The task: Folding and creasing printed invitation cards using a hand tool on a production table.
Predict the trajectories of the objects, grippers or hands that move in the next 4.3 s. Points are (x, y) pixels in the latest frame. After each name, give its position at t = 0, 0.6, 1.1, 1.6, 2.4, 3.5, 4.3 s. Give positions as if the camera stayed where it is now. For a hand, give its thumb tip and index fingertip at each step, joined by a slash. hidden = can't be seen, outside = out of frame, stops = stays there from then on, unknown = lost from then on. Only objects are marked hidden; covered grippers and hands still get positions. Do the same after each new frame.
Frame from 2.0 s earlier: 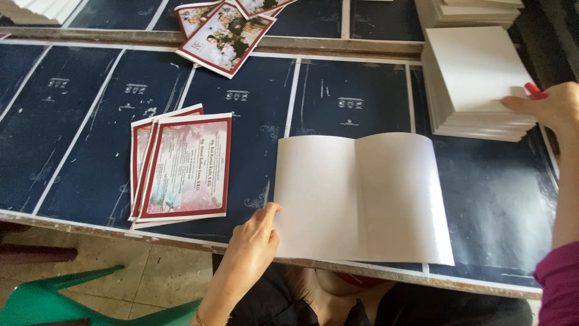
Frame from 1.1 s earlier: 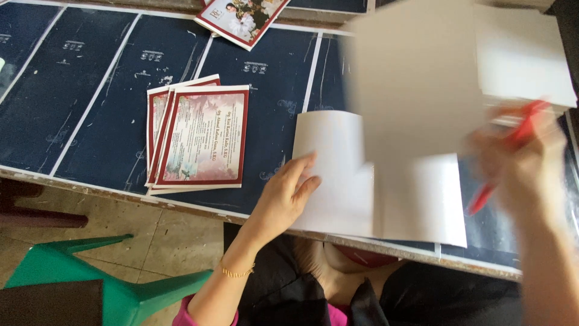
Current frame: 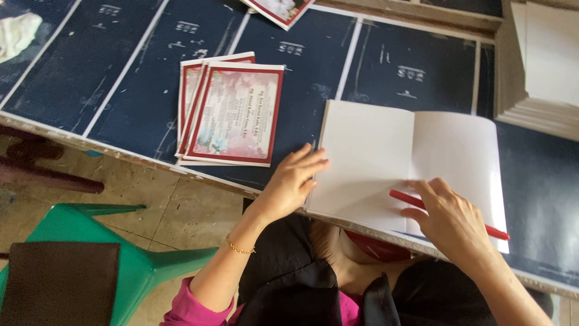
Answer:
red pen-shaped creasing tool: (449, 215) (449, 212) (441, 286) (481, 271) (408, 198) stops
red-bordered invitation card: (412, 172) (411, 174) (408, 179) (424, 169) (388, 156) stops
white insert board: (364, 165) (362, 167) (360, 172) (378, 159) (345, 148) (349, 126) hidden
left hand: (315, 184)/(329, 158) (326, 207)/(327, 163) (325, 211)/(327, 168) (332, 181)/(345, 155) (338, 181)/(343, 129) (340, 197)/(348, 154) (338, 192)/(345, 155)
right hand: (405, 210)/(408, 186) (404, 208)/(399, 182) (419, 274)/(406, 263) (446, 259)/(430, 246) (360, 191)/(373, 158) (355, 196)/(367, 168) (369, 182)/(368, 188)

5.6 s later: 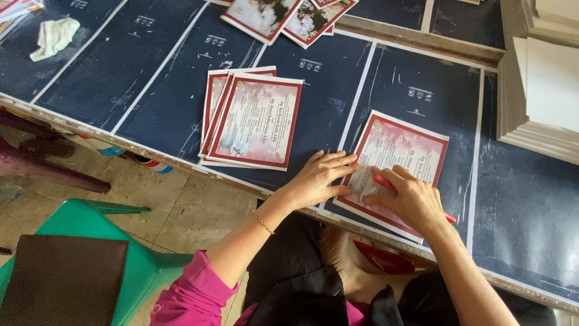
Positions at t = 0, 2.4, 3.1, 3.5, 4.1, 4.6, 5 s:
red pen-shaped creasing tool: (414, 199) (450, 191) (390, 242) (379, 254) (559, 264) outside (574, 171)
red-bordered invitation card: (394, 174) (257, 121) stops
red-bordered invitation card: (264, 13) (215, 1) (373, 194) (397, 192) (441, 178) (449, 185) (443, 180)
white insert board: (554, 85) (554, 85) (554, 85) (554, 85) (554, 85) (565, 86) (501, 115)
left hand: (352, 192)/(356, 170) (204, 20)/(188, 18) (316, 221)/(318, 220) (338, 224)/(341, 221) (344, 196)/(347, 177) (345, 193)/(352, 169) (345, 189)/(345, 182)
right hand: (365, 200)/(375, 173) (467, 170)/(479, 168) (356, 241)/(358, 221) (342, 244)/(348, 237) (535, 233)/(539, 240) outside unknown

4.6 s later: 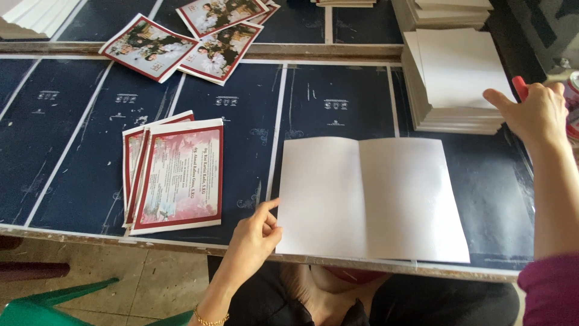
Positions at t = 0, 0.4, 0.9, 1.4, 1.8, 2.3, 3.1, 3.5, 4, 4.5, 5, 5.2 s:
red pen-shaped creasing tool: (525, 94) (482, 149) (414, 238) (407, 237) (408, 236) (407, 233) (411, 248) (397, 229) (393, 226) (389, 224) (381, 219) (392, 230)
red-bordered invitation card: (366, 199) (362, 199) (388, 197) (378, 197) (369, 198) (368, 197) (361, 163) (340, 174) stops
white insert board: (461, 68) (414, 108) (321, 185) (309, 198) (298, 205) (295, 208) (309, 194) (285, 208) (274, 162) (274, 160) hidden hidden
left hand: (278, 229)/(281, 202) (276, 226)/(277, 218) (276, 214)/(276, 187) (274, 221)/(273, 195) (277, 223)/(284, 199) (289, 245)/(287, 201) (308, 229)/(305, 192) (300, 201)/(291, 164) (310, 228)/(294, 171) (311, 227)/(293, 170) (310, 228)/(308, 188) (310, 227)/(309, 189)

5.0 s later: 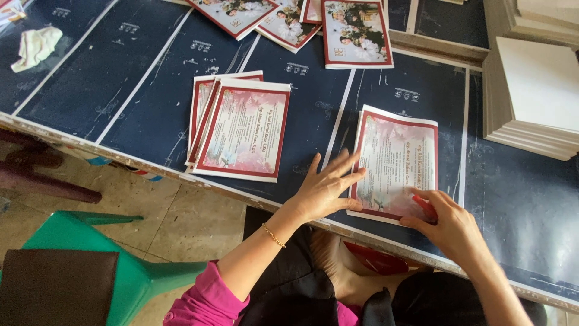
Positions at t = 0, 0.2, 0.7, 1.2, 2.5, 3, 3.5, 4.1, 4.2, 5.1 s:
red pen-shaped creasing tool: (434, 216) (445, 228) (426, 140) (447, 154) (512, 240) (498, 225) (487, 213) (494, 217) (500, 217) (377, 269)
red-bordered invitation card: (395, 166) (395, 165) (398, 172) (396, 171) (402, 217) (251, 135) stops
red-bordered invitation card: hidden hidden hidden hidden (363, 38) (363, 38) (366, 35) outside (380, 83) (387, 208)
left hand: (360, 208)/(366, 170) (360, 208)/(366, 171) (362, 206)/(365, 173) (363, 206)/(366, 171) (364, 235)/(366, 237) (201, 141)/(213, 148) (344, 61)/(321, 65) (374, 12)/(392, 6) (403, 144)/(422, 146) (335, 232)/(339, 224)
right hand: (404, 222)/(415, 194) (416, 213)/(412, 206) (392, 124)/(390, 128) (420, 144)/(421, 149) (497, 217)/(499, 214) unknown

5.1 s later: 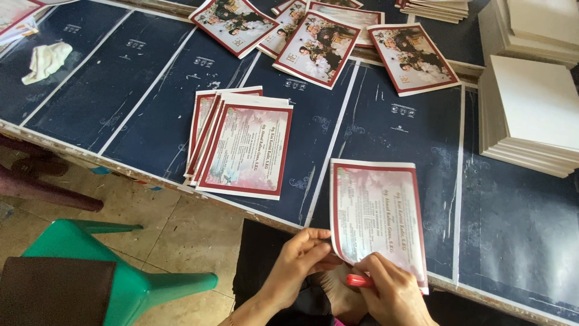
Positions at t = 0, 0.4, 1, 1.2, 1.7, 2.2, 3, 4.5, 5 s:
red pen-shaped creasing tool: (371, 283) (396, 267) (488, 263) outside outside (556, 172) (457, 245) (443, 285) (441, 242)
red-bordered invitation card: (378, 222) (405, 213) (448, 221) (471, 190) (454, 194) (433, 189) (447, 205) (440, 198) (391, 184)
white insert board: (538, 101) (538, 101) (538, 101) (538, 101) (541, 102) (571, 72) (379, 187) (383, 197) (348, 192)
left hand: (329, 245)/(333, 237) (356, 238)/(352, 229) (373, 238)/(375, 217) (346, 213)/(348, 194) (333, 208)/(340, 186) (338, 197)/(336, 200) (335, 209)/(336, 179) (345, 223)/(352, 189) (350, 207)/(356, 171)
right hand: (362, 277)/(362, 277) (374, 267)/(401, 279) (465, 247)/(457, 242) (576, 273)/(575, 275) (560, 137)/outside outside (410, 238)/(423, 225) (443, 278)/(427, 258) (393, 232)/(402, 199)

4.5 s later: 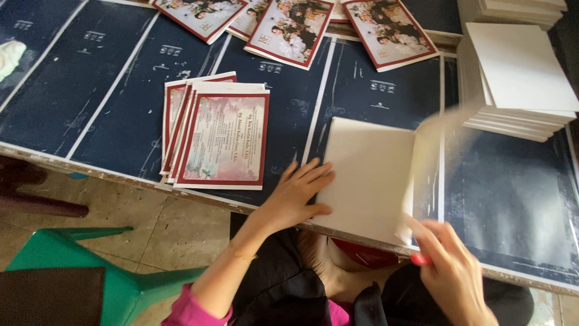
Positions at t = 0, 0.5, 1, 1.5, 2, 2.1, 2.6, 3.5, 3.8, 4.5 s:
red pen-shaped creasing tool: (430, 261) (426, 219) (418, 211) (390, 127) (420, 161) (418, 200) (408, 235) (383, 91) (425, 164) (376, 228)
red-bordered invitation card: (421, 177) (375, 167) (376, 162) (371, 169) (371, 173) (372, 168) (370, 161) (228, 136) stops
white insert board: (366, 179) (327, 177) (331, 137) hidden hidden hidden hidden hidden hidden hidden
red-bordered invitation card: (389, 32) (389, 32) (389, 32) (389, 32) (389, 32) (389, 32) (389, 32) (371, 45) (358, 124) (386, 177)
left hand: (330, 209)/(335, 174) (333, 193)/(337, 156) (332, 211)/(339, 172) (334, 211)/(337, 173) (333, 212)/(335, 174) (333, 211)/(336, 173) (340, 178)/(331, 156) (263, 154)/(265, 135) (293, 164)/(300, 149) (343, 211)/(347, 187)
right hand: (429, 254)/(413, 236) (378, 213)/(386, 180) (383, 217)/(393, 194) (366, 114)/(370, 118) (391, 147)/(403, 157) (384, 189)/(394, 201) (382, 223)/(389, 225) (362, 82)/(371, 77) (412, 175)/(408, 165) (359, 223)/(378, 232)

